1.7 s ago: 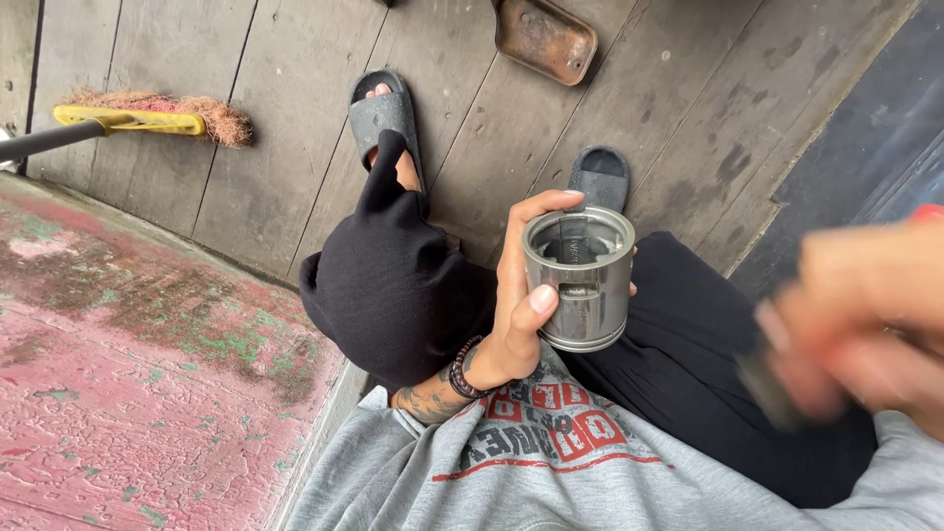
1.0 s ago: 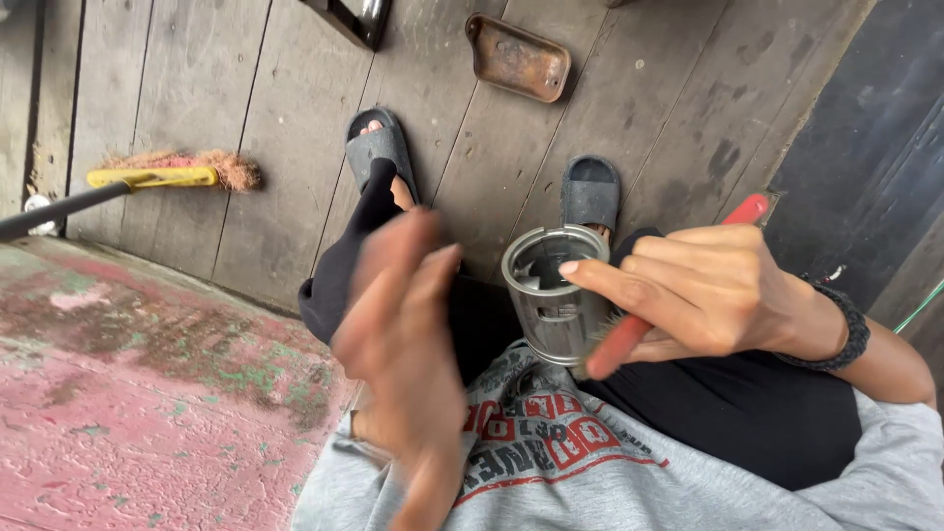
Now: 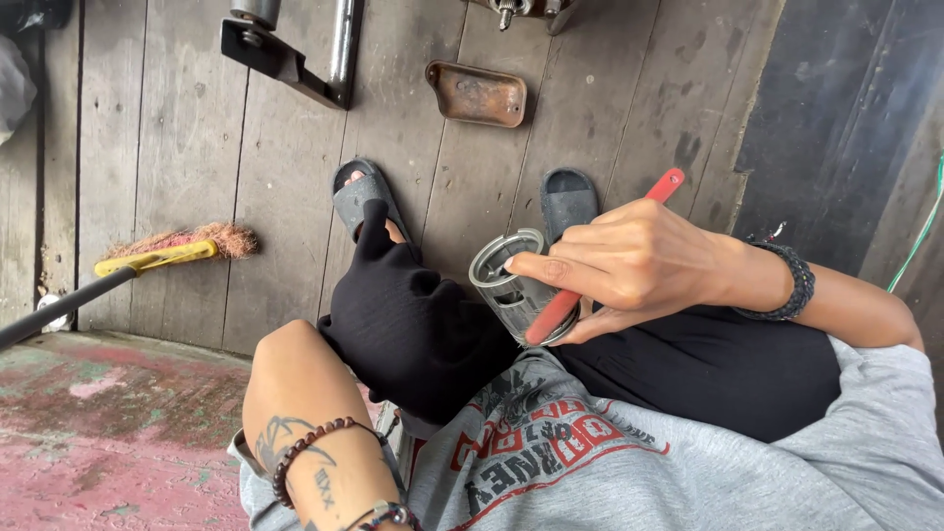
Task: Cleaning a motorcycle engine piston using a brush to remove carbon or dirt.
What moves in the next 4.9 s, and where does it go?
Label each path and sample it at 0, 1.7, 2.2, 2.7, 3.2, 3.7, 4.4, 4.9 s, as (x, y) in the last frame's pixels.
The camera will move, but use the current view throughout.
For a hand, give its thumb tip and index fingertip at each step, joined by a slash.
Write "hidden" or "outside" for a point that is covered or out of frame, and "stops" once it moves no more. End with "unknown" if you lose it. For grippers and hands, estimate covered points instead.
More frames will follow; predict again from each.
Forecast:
silver metal piston: (519, 288) (537, 253) (525, 259) (570, 306) (523, 311) (519, 279) (522, 301) (526, 308)
red-handled wire brush: (605, 257) (610, 240) (591, 247) (610, 240) (540, 252) (621, 217) (590, 236) (584, 204)
right hand: (555, 329)/(520, 257) (553, 291)/(551, 202) (543, 302)/(533, 211) (614, 333)/(551, 254) (541, 285)/(533, 276) (569, 264)/(572, 236) (558, 309)/(554, 305) (531, 328)/(541, 266)

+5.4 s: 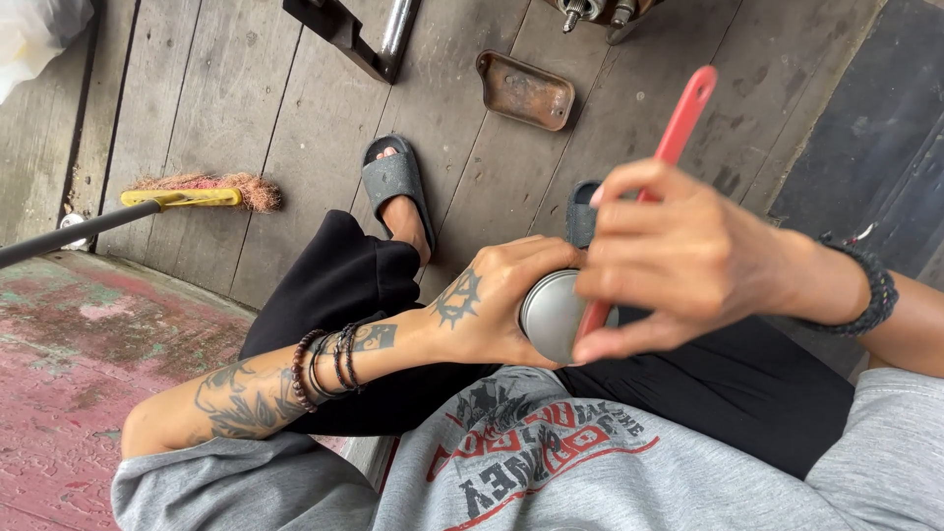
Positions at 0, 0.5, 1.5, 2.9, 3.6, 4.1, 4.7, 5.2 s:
silver metal piston: (559, 316) (563, 302) (564, 312) (574, 310) (590, 311) (580, 304) (578, 304) (584, 310)
red-handled wire brush: (646, 212) (638, 230) (665, 224) (671, 247) (733, 157) (739, 189) (683, 263) (726, 228)
left hand: (564, 355)/(584, 271) (569, 346)/(588, 258) (563, 356)/(592, 269) (580, 333)/(611, 263) (582, 337)/(611, 255) (602, 320)/(613, 257) (583, 335)/(614, 245) (610, 337)/(625, 272)
right hand: (566, 339)/(590, 285) (560, 348)/(598, 303) (561, 344)/(603, 305) (555, 351)/(608, 324) (567, 268)/(632, 238) (567, 310)/(624, 280) (559, 368)/(616, 341) (577, 356)/(633, 320)

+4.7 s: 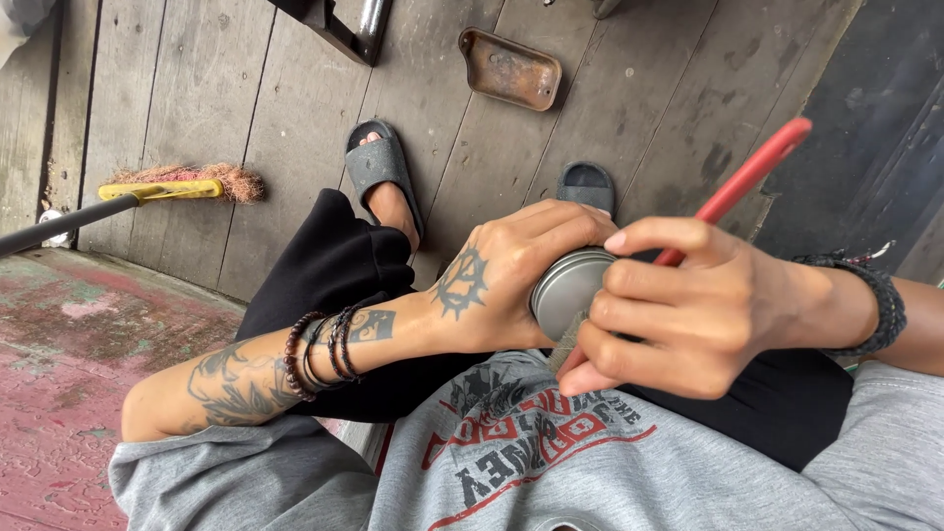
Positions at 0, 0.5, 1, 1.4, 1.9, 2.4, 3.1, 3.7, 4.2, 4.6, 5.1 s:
red-handled wire brush: (679, 251) (722, 213) (749, 188) (723, 240) (747, 204) (712, 203) (694, 252) (717, 202) (727, 211) (711, 234) (689, 263)
left hand: (579, 326)/(608, 233) (606, 328)/(619, 261) (611, 328)/(615, 260) (604, 347)/(619, 259) (597, 342)/(615, 258) (580, 362)/(609, 267) (588, 345)/(604, 261) (578, 332)/(597, 257) (575, 333)/(599, 252) (577, 331)/(601, 248) (583, 338)/(603, 265)
right hand: (554, 362)/(611, 332) (571, 349)/(628, 311) (590, 339)/(643, 294) (581, 372)/(636, 333) (591, 353)/(646, 304) (582, 318)/(634, 274) (586, 339)/(629, 298) (579, 285)/(637, 256) (582, 291)/(639, 261) (577, 314)/(628, 280) (558, 342)/(617, 311)

